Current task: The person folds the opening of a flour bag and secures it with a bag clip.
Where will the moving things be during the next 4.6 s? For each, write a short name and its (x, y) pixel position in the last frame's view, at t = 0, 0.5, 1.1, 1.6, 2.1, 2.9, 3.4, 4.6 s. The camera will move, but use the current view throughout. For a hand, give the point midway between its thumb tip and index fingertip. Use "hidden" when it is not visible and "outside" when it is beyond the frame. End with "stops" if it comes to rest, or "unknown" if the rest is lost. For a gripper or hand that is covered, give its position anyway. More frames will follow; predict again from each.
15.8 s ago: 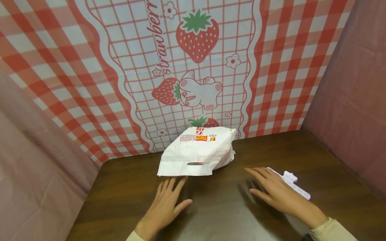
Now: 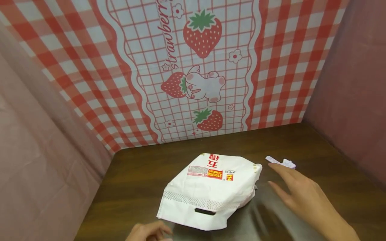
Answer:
white flour bag with red print: (212, 188) (210, 188) (207, 190) (207, 190) (206, 191) (207, 187) (208, 183) (214, 176)
left hand: (174, 231) (164, 183) (175, 186) (176, 187) (174, 188) (174, 181) (174, 176) (175, 161)
right hand: (270, 173) (248, 189) (247, 193) (249, 192) (248, 191) (253, 179) (251, 171) unknown

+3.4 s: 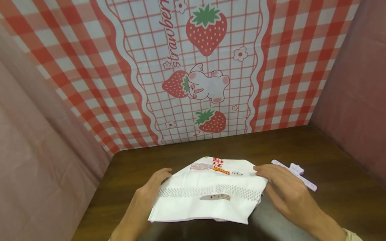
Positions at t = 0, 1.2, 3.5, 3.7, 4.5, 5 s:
white flour bag with red print: (212, 189) (219, 182) (218, 169) stops
left hand: (175, 182) (178, 166) (178, 150) (178, 150) (178, 148) (171, 140)

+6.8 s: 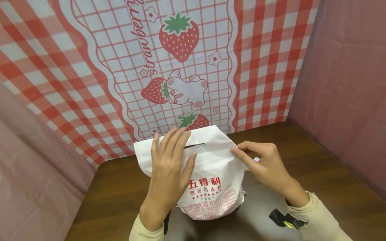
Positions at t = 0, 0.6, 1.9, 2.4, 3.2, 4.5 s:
left hand: (196, 143) (191, 145) (190, 144) (189, 144) (189, 144) (211, 137)
right hand: (235, 153) (232, 154) (240, 163) (241, 164) (246, 168) (246, 169)

